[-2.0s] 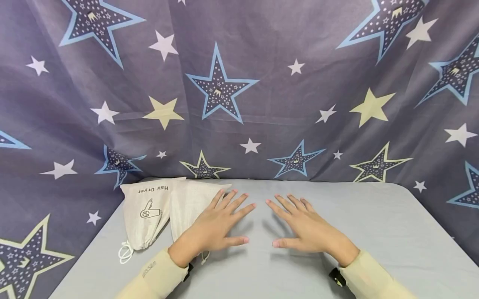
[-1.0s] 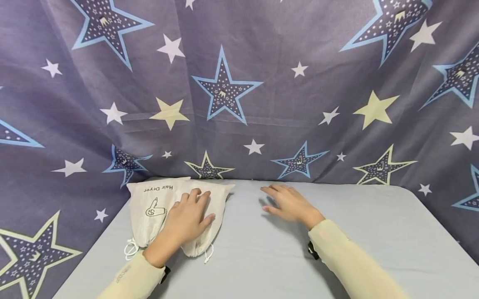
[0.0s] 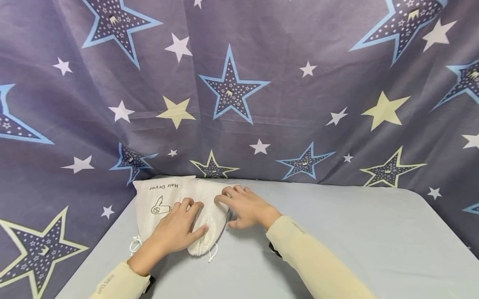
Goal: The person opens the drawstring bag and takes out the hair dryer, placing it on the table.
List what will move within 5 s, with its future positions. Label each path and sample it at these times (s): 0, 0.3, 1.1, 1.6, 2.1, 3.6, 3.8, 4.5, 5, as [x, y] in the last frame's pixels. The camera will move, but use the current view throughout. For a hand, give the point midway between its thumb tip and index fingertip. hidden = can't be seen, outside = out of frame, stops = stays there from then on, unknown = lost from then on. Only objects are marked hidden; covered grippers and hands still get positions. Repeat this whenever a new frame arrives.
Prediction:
plain white drawstring bag: [210, 214] [207, 215] [206, 215] [208, 215] [217, 216] [243, 213] [249, 213] [269, 216] [285, 215]
left hand: [200, 215] [200, 216] [200, 220] [201, 220] [211, 220] [235, 221] [240, 221] [258, 222] [273, 222]
right hand: [215, 212] [210, 212] [212, 212] [218, 212] [229, 213] [253, 211] [258, 211] [276, 214] [290, 214]

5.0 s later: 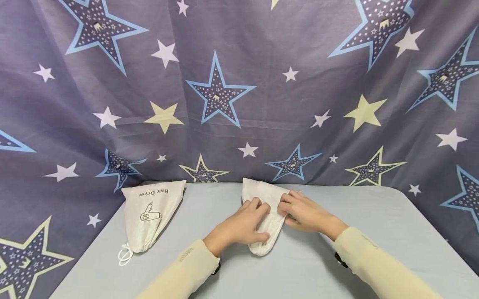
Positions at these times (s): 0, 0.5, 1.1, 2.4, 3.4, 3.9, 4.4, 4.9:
plain white drawstring bag: [270, 215] [284, 215] [298, 214] [310, 213] [308, 213] [308, 213] [307, 213] [306, 207]
left hand: [262, 223] [276, 222] [292, 222] [308, 219] [294, 234] [293, 234] [293, 231] [290, 219]
right hand: [279, 215] [293, 215] [308, 213] [319, 212] [313, 215] stops

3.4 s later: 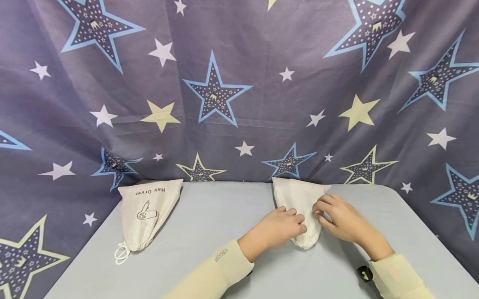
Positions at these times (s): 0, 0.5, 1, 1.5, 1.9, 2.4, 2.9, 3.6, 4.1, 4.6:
plain white drawstring bag: [304, 211] [304, 211] [303, 210] [302, 205] [303, 198] stops
left hand: [290, 231] [289, 232] [289, 228] [286, 216] [287, 205] [289, 205] [291, 205] [287, 204] [284, 201] [281, 202]

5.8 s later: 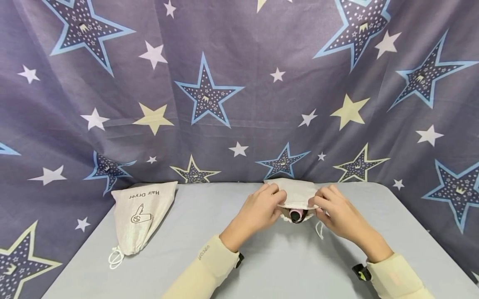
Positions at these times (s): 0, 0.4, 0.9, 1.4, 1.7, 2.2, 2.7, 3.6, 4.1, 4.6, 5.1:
plain white drawstring bag: [296, 195] [296, 196] [297, 196] [297, 197] [298, 197] [298, 203] [297, 207] stops
pink hair dryer with black cord: [296, 215] [298, 217] [300, 215] [298, 217] [301, 217] [302, 226] [301, 233] [301, 234] [299, 235] [301, 233] [296, 234]
left hand: [270, 204] [267, 206] [266, 206] [266, 207] [267, 208] [273, 217] [274, 225] [280, 223] [279, 224] [276, 222] [272, 222]
right hand: [306, 206] [308, 208] [313, 209] [321, 209] [323, 207] [319, 211] [318, 216] [307, 225] [293, 245] [290, 232] [286, 232]

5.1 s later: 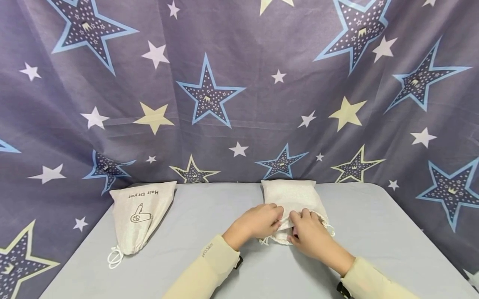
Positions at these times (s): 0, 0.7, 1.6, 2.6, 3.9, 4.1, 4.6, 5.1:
plain white drawstring bag: [296, 208] [295, 210] [295, 217] [294, 217] [291, 219] [288, 219] stops
pink hair dryer with black cord: [296, 233] hidden [328, 231] hidden [325, 225] stops
left hand: [272, 221] [273, 223] [250, 207] [251, 210] [251, 213] [248, 211] [239, 210] [254, 212]
right hand: [285, 231] [295, 237] [319, 235] [319, 228] [320, 230] [320, 230] [321, 230] [315, 230]

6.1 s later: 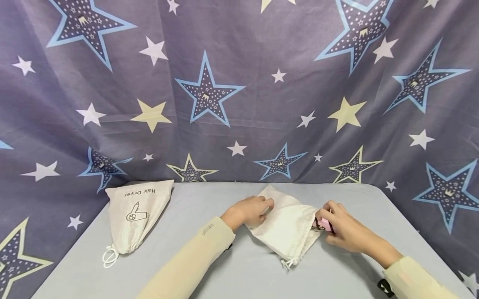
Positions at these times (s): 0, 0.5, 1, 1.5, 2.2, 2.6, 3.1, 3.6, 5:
plain white drawstring bag: [285, 224] [288, 225] [286, 229] [280, 235] [269, 232] [267, 231] [264, 232] [261, 228] [259, 226]
pink hair dryer with black cord: [323, 224] [331, 228] [329, 227] [325, 228] [314, 225] [311, 224] [308, 222] [305, 219] [303, 216]
left hand: [263, 212] [265, 210] [278, 205] [271, 203] [259, 201] [261, 203] [257, 205] [251, 200] [252, 205]
right hand: [317, 228] [326, 232] [326, 232] [325, 233] [325, 232] [323, 231] [323, 233] [325, 230] [331, 225]

